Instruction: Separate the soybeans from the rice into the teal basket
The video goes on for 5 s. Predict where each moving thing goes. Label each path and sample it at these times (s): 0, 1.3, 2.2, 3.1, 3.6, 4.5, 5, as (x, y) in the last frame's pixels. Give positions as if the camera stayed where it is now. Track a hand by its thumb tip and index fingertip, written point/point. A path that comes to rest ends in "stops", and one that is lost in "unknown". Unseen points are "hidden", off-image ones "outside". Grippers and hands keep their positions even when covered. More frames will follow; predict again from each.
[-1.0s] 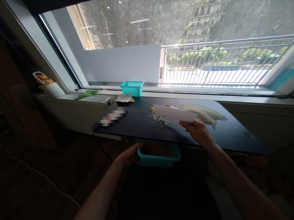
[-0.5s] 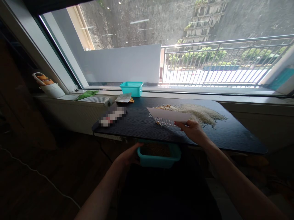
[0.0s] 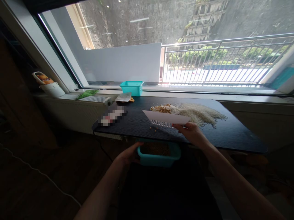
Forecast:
white slotted comb sheet: (166, 119) (180, 118) (170, 115) (170, 115) (170, 114) (170, 117) (168, 119)
teal plastic basket with soybeans: (158, 154) hidden (159, 154) (159, 154) (158, 154) (152, 153) (150, 152)
right hand: (174, 125)/(172, 124) (182, 124)/(181, 124) (176, 121)/(176, 121) (176, 121)/(175, 122) (176, 121)/(175, 122) (174, 126)/(174, 125) (174, 127)/(173, 126)

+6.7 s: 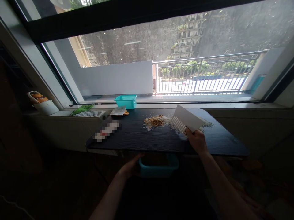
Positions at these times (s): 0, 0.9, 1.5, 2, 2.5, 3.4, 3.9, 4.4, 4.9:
white slotted comb sheet: (187, 120) (170, 121) (169, 122) (167, 123) (172, 123) (167, 127) (159, 148) (187, 134) (179, 146)
teal plastic basket with soybeans: (158, 166) (158, 166) (158, 166) (158, 165) (157, 166) (156, 165) (154, 168) (170, 171) (166, 170)
left hand: (143, 153)/(145, 158) (142, 153)/(145, 158) (142, 153)/(146, 157) (142, 153)/(145, 156) (141, 153)/(145, 157) (140, 153)/(144, 157) (136, 158)/(141, 161) (150, 157)/(156, 163) (146, 157)/(152, 164)
right hand: (186, 127)/(184, 132) (176, 127)/(175, 128) (176, 128)/(174, 127) (175, 129)/(173, 128) (176, 129)/(175, 129) (171, 135)/(170, 134) (168, 149)/(165, 150) (196, 141)/(196, 143) (188, 151)/(186, 150)

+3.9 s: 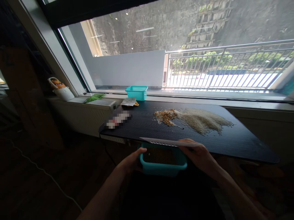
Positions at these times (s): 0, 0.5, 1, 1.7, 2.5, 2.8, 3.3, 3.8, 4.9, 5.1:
white slotted comb sheet: (171, 142) (203, 132) (194, 143) (181, 119) (179, 123) (178, 133) (191, 123) (187, 119) (185, 122) (188, 122)
teal plastic basket with soybeans: (163, 160) (180, 166) (175, 165) (165, 160) stops
left hand: (146, 149)/(150, 152) (160, 150)/(165, 156) (156, 149)/(161, 156) (149, 148)/(153, 151) stops
right hand: (181, 145)/(177, 144) (213, 140)/(213, 142) (204, 149)/(200, 148) (191, 126)/(190, 128) (187, 129)/(186, 130) (187, 140)/(185, 140) (197, 132)/(196, 132) (192, 127)/(191, 128) (191, 130)/(190, 131) (192, 130)/(192, 131)

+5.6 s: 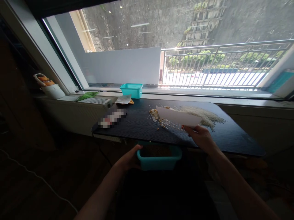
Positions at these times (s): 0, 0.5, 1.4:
white slotted comb sheet: (177, 119) (175, 118) (177, 126)
teal plastic basket with soybeans: (159, 157) (159, 157) (153, 155)
right hand: (183, 127)/(182, 128) (181, 126)/(180, 127) (182, 132)/(181, 133)

